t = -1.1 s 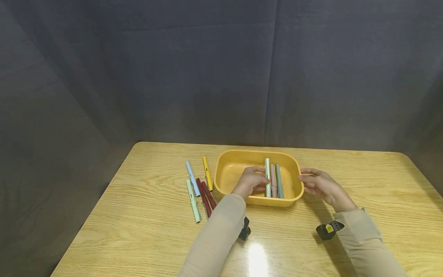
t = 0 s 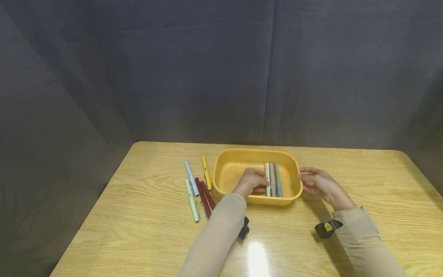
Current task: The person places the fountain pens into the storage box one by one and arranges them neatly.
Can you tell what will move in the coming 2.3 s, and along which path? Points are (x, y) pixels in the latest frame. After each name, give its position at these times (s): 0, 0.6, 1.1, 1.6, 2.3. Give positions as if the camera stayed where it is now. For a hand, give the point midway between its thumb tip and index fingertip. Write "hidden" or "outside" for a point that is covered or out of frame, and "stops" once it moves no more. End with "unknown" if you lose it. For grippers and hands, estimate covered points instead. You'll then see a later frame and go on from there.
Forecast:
left hand: (266, 177) (264, 175) (264, 165) (268, 160) (261, 154)

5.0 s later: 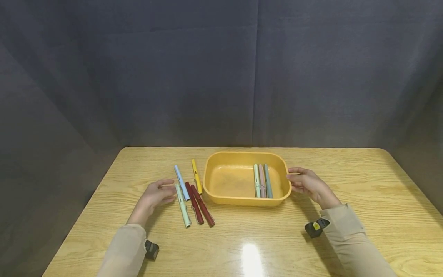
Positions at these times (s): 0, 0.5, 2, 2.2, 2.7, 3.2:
pale green fountain pen: (183, 205) (183, 205) (181, 204) (181, 202) (182, 190) (191, 179)
left hand: (178, 184) (178, 188) (183, 186) (182, 184) (182, 172) (189, 160)

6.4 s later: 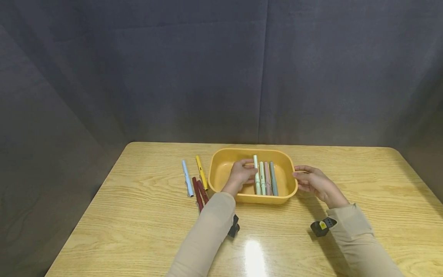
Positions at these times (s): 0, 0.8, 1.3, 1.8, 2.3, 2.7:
left hand: (255, 164) (257, 173) (256, 173) (255, 171) (257, 161) (251, 154)

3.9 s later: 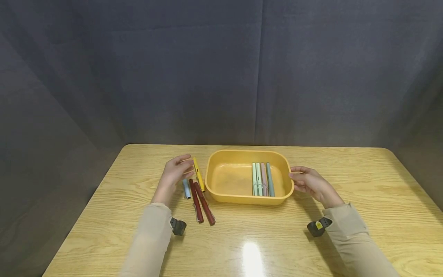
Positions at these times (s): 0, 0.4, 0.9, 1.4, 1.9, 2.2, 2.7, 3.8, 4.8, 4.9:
light blue fountain pen: (186, 183) (186, 183) (186, 183) (186, 183) (186, 183) (185, 180) (186, 180) (183, 178) (182, 163) (183, 161)
left hand: (194, 157) (186, 165) (184, 173) (185, 176) (186, 177) (187, 177) (188, 179) (186, 177) (186, 163) (187, 162)

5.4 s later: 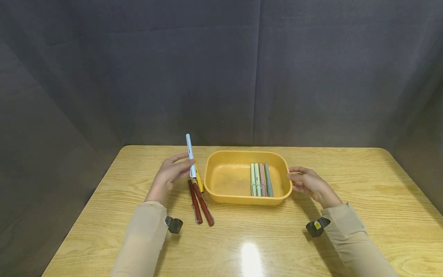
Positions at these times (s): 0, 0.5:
light blue fountain pen: (191, 156) (211, 157)
left hand: (194, 157) (211, 158)

